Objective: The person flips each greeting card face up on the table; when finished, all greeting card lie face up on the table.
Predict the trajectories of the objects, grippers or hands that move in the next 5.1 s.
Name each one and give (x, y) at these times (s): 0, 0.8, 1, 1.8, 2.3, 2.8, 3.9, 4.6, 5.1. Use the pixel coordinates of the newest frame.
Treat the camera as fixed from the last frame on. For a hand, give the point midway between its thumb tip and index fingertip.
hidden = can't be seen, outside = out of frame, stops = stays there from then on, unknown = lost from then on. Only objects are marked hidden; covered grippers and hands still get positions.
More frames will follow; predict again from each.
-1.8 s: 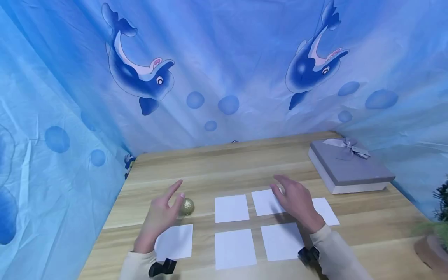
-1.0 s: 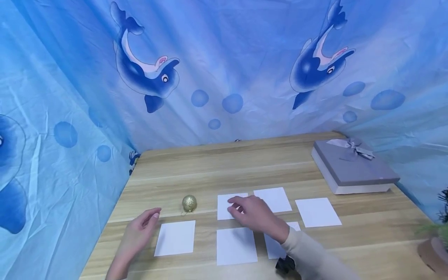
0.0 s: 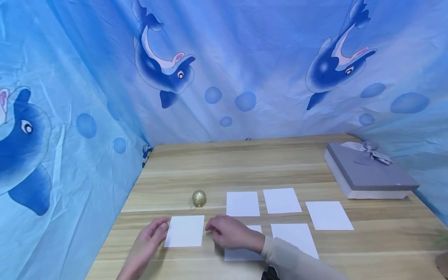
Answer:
white greeting card with black calligraphy: (185, 231) (188, 225) (187, 223) (188, 218) (190, 218) (192, 220) (190, 223) (190, 227) (192, 229)
left hand: (162, 223) (159, 223) (160, 221) (162, 219) (160, 221) (161, 223) (162, 232) (163, 235) (163, 235)
right hand: (207, 235) (201, 239) (202, 233) (200, 224) (201, 219) (205, 216) (203, 224) (203, 239) (202, 244)

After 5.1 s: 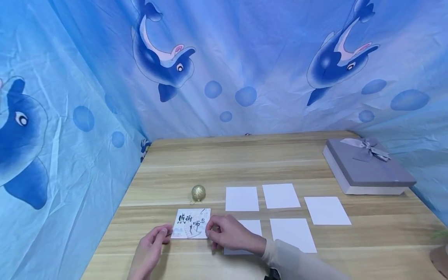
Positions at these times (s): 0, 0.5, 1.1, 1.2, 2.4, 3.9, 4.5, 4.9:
left hand: (162, 230) (164, 232) (186, 227) (196, 228) (215, 234) stops
right hand: (202, 239) (202, 238) (247, 209) (259, 215) (263, 236) (259, 238) (263, 235) (263, 233)

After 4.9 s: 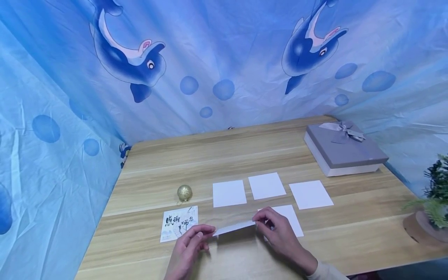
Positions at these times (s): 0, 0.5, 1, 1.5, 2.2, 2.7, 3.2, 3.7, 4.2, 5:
left hand: (203, 233) (204, 233) (207, 235) (206, 235) (205, 237) (206, 238) (207, 238) (196, 220) (196, 184) (208, 182)
right hand: (251, 226) (252, 225) (253, 222) (251, 223) (249, 228) (249, 233) (249, 232) (266, 199) (259, 178) (243, 182)

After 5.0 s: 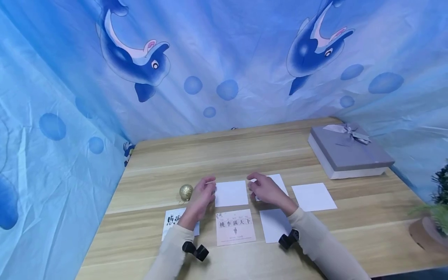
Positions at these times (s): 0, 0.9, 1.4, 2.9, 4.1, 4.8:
pink greeting card with white back: (231, 194) (232, 187) (233, 183) (232, 179) (232, 182) (232, 185)

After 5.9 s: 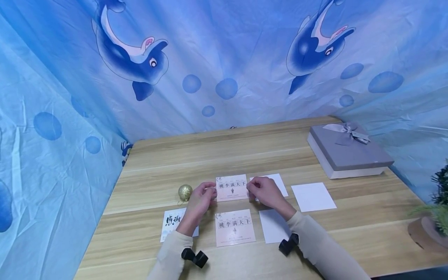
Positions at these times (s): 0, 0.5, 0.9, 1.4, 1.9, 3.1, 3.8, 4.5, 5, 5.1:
left hand: (210, 188) (210, 188) (210, 187) (210, 187) (214, 187) (247, 181) (249, 182) (247, 176) stops
right hand: (244, 188) (244, 189) (245, 188) (244, 189) (249, 185) (284, 177) (283, 182) (287, 175) stops

